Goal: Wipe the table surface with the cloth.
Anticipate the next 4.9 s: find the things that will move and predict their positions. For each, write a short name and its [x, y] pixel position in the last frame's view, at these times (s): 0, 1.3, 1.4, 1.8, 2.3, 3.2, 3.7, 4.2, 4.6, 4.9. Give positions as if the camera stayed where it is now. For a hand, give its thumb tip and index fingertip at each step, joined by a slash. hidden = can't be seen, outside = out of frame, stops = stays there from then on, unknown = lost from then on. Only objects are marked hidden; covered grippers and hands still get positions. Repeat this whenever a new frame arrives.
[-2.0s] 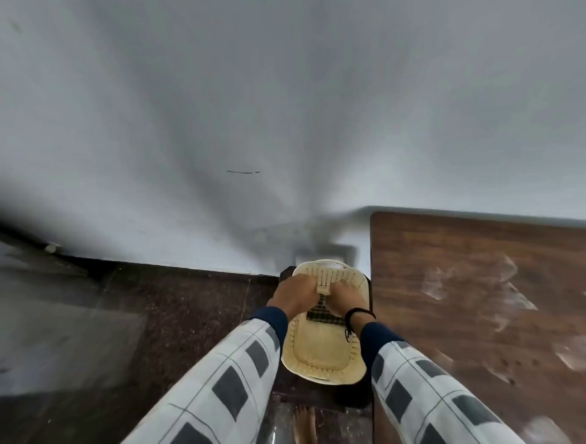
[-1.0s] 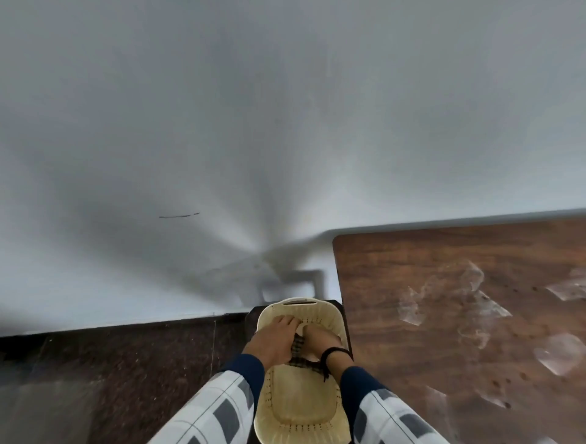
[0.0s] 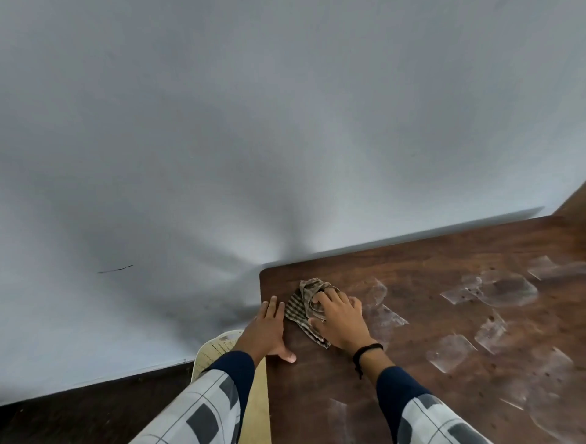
checkered cloth: [310, 309] [313, 290] [316, 283] [311, 278] [304, 296] [312, 280] [305, 281] [313, 277] [313, 277] [302, 286]
left hand: [292, 360]/[281, 299] [285, 360]/[276, 287] stops
right hand: [311, 320]/[313, 300] [309, 294]/[310, 273] [308, 289]/[311, 270] [304, 280]/[307, 262] [294, 280]/[315, 256] [291, 282]/[293, 264] [283, 285]/[282, 267] [296, 280]/[293, 263] [295, 279]/[294, 262] [296, 288]/[294, 270]

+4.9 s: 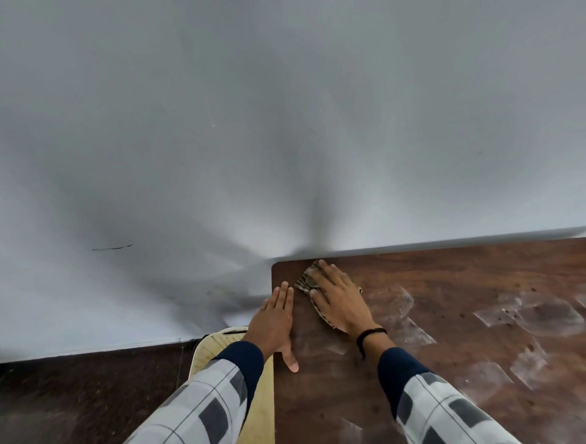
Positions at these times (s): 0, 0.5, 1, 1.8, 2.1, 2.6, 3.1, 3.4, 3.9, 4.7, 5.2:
checkered cloth: [320, 287] [323, 282] [308, 278] [297, 290] [297, 282] [294, 292] [294, 275] [317, 281] [312, 293] [296, 332] [298, 300]
left hand: [298, 368]/[289, 283] [298, 366]/[286, 284] [299, 362]/[273, 303] [300, 405]/[288, 321] [300, 405]/[287, 321] [298, 401]/[287, 320] [296, 392]/[286, 320] [298, 402]/[286, 319] [317, 410]/[299, 346] outside/[317, 386] outside/[318, 384]
right hand: [314, 289]/[312, 268] [309, 288]/[307, 268] [291, 284]/[289, 266] [284, 294]/[273, 277] [283, 290]/[274, 272] [288, 293]/[276, 278] [282, 281]/[274, 263] [306, 288]/[300, 269] [301, 297]/[295, 277] [285, 342]/[268, 324] [289, 303]/[279, 284]

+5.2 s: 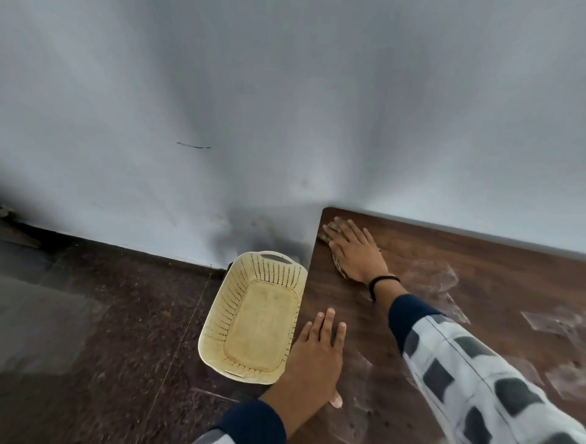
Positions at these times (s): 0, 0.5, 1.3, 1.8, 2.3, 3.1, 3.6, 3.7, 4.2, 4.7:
checkered cloth: [342, 243] [339, 257] [358, 281] [374, 278] [373, 276] [372, 275] [335, 308] [338, 298] [335, 285] [333, 312]
left hand: [339, 395]/[343, 315] [341, 396]/[343, 316] [341, 401]/[345, 315] [349, 380]/[341, 309] [338, 244]/[340, 210] [332, 257]/[347, 222] [333, 258]/[348, 223] [334, 258]/[349, 222] [335, 261]/[347, 223] [335, 263]/[354, 222]
right hand: [333, 243]/[327, 224] [328, 263]/[320, 243] [351, 281]/[342, 260] [364, 279]/[359, 257] [364, 277]/[361, 255] [357, 275]/[360, 254] [316, 318]/[313, 293] [321, 304]/[318, 281] [317, 291]/[317, 268] [313, 318]/[312, 293]

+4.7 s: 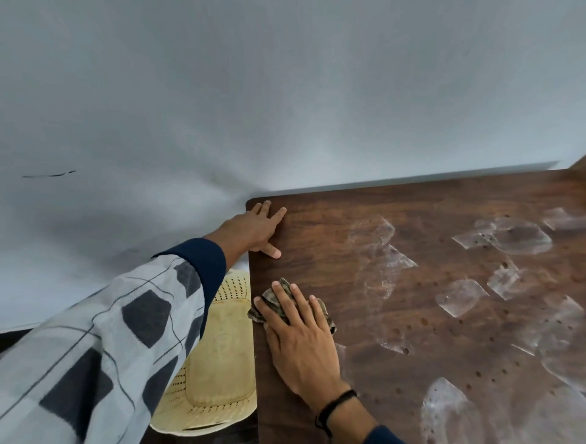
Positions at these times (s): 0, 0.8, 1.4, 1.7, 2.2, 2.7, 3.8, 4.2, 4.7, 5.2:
checkered cloth: [288, 308] [289, 287] [281, 343] [290, 307] [282, 392] [284, 401] [294, 348] [289, 380] [295, 327] [297, 414]
left hand: [276, 255]/[282, 205] [276, 256]/[292, 215] [276, 255]/[291, 213] [278, 257]/[292, 215] [277, 256]/[291, 214] [277, 255]/[292, 213] [283, 260]/[300, 220] [289, 293]/[306, 235] [289, 291]/[290, 246] [298, 302]/[287, 248]
right hand: [269, 324]/[260, 298] [269, 301]/[261, 276] [265, 366]/[253, 335] [274, 323]/[267, 295] [261, 419]/[251, 380] [266, 426]/[251, 392] [276, 368]/[268, 335] [272, 408]/[260, 370] [278, 347]/[271, 317] outside/[265, 404]

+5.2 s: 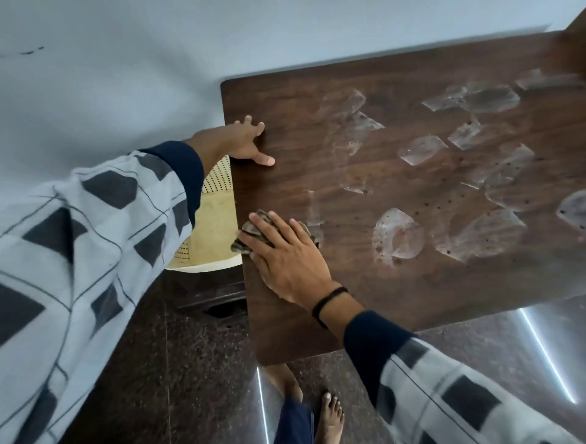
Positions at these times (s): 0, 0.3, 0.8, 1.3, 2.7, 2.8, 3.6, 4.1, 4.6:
checkered cloth: [270, 235] [267, 251] [271, 286] [285, 281] [310, 223] [304, 255] [307, 225] [314, 290] [318, 264]
left hand: [271, 164]/[259, 121] [274, 176]/[257, 123] stops
right hand: [256, 254]/[244, 230] [251, 272]/[238, 247] [259, 310]/[240, 284] [273, 301]/[256, 273] [295, 238]/[288, 212] [290, 275]/[278, 247] [294, 243]/[284, 217] [301, 314]/[286, 282] [314, 285]/[294, 257]

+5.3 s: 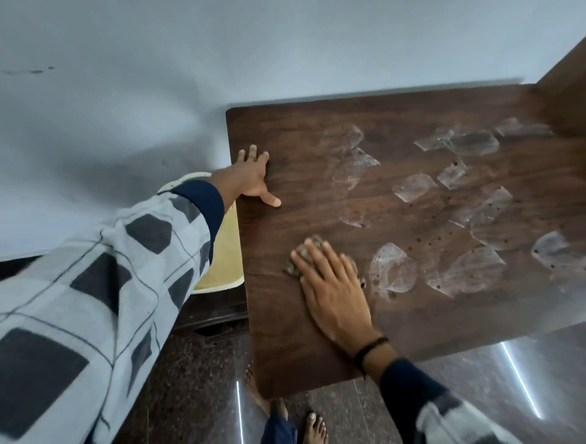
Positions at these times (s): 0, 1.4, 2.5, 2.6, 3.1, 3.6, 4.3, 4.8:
checkered cloth: [320, 261] [308, 179] [295, 114] [288, 124] [289, 135] [308, 121] [292, 130] [311, 113]
left hand: [277, 206]/[263, 151] [272, 214]/[265, 149] stops
right hand: [307, 277]/[300, 250] [297, 190]/[293, 169] [284, 117]/[280, 103] [276, 129]/[271, 114] [280, 141]/[270, 127] [299, 126]/[292, 111] [282, 136]/[275, 122] [302, 113]/[296, 100]

